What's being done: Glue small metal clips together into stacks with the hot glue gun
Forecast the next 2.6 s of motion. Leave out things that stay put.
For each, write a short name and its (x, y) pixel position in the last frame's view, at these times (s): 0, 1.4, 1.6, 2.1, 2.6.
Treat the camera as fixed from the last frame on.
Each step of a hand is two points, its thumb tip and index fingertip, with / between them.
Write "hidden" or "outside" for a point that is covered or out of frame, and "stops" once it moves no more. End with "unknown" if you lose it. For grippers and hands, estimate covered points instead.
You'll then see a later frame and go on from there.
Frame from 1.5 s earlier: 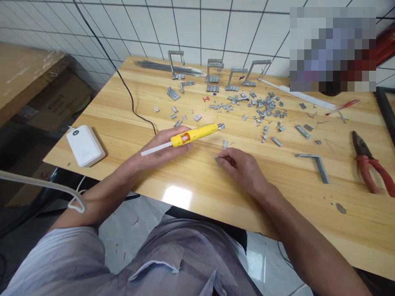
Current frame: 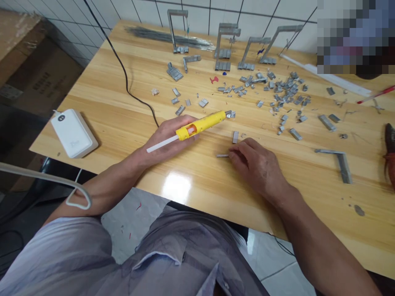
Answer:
right hand: (232, 153)/(230, 154) (228, 155)/(226, 155) (232, 154)/(223, 150) (223, 161)/(227, 155) (225, 160)/(227, 155)

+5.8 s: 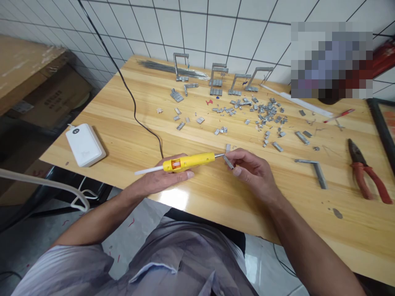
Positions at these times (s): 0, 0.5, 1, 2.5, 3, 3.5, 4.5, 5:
yellow hot glue gun: hidden (189, 161) (189, 154) (221, 119) (221, 136) (222, 139) (225, 137) (226, 136)
small grey metal clip: (229, 163) (229, 163) (232, 160) (266, 129) (260, 138) (262, 142) (261, 135) (264, 138)
right hand: (230, 170)/(223, 158) (231, 170)/(223, 159) (235, 167)/(226, 157) (277, 130)/(257, 131) (267, 139)/(252, 142) (269, 142)/(253, 144) (272, 131)/(259, 136) (269, 137)/(256, 135)

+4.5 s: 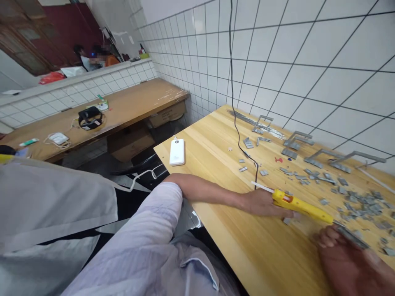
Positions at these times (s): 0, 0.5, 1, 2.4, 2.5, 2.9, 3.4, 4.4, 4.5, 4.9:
right hand: (371, 241)/(346, 235) (365, 247)/(341, 231) (364, 252)/(340, 231) (365, 251)/(341, 231) (365, 251)/(341, 232) (365, 249)/(346, 231) (361, 247)/(344, 230) (359, 246)/(345, 230) (357, 245)/(344, 229) (347, 242)/(341, 230)

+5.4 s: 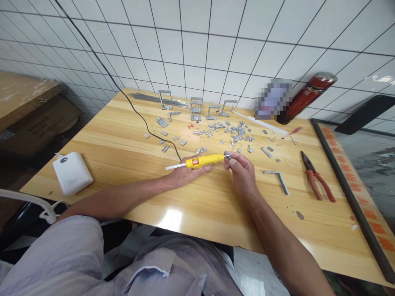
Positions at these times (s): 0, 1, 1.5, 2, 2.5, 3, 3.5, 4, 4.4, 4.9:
left hand: (211, 168)/(209, 164) (211, 167)/(211, 162) (211, 167)/(211, 163) (211, 168)/(211, 163) (211, 167)/(211, 163) (211, 166)/(210, 161) (207, 164)/(201, 165) (204, 162)/(202, 162) stops

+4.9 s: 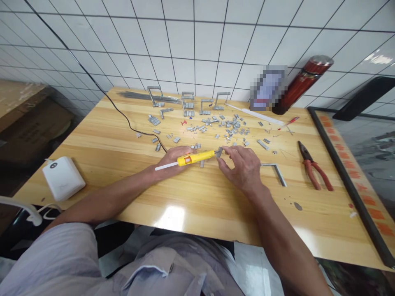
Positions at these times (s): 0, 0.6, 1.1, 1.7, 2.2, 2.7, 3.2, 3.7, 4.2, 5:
yellow hot glue gun: (196, 158) (194, 157) (193, 158) (192, 155) (192, 157) (181, 134) (189, 149) (188, 155) (181, 154) (188, 158)
small grey metal clip: (219, 152) (219, 151) (220, 151) (219, 152) (221, 151) (221, 149) (217, 150) (217, 160) stops
left hand: (196, 160)/(197, 158) (197, 160)/(195, 160) (198, 161)/(196, 162) (197, 159)/(193, 160) (198, 160)/(195, 161) (189, 142)/(187, 139) (193, 157)/(193, 152) (193, 161)/(191, 158) (191, 160)/(188, 161) (193, 163)/(191, 161)
right hand: (221, 156)/(221, 149) (220, 156)/(219, 149) (222, 155)/(220, 149) (220, 156)/(220, 150) (221, 156)/(220, 149) (222, 154)/(221, 148) (218, 154)/(217, 150) (218, 165)/(217, 159) stops

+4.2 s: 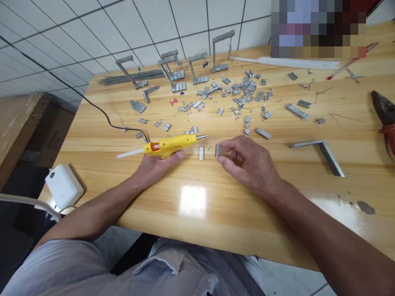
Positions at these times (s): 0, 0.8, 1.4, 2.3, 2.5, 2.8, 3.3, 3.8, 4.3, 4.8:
yellow hot glue gun: (170, 146) (181, 149) (182, 151) (181, 151) (181, 151) (181, 152) (180, 154) stops
left hand: (185, 153)/(182, 153) (188, 157)/(187, 153) (188, 158)/(187, 154) (187, 159)/(183, 158) (187, 159)/(184, 157) (188, 160)/(183, 159) (187, 161)/(180, 160) stops

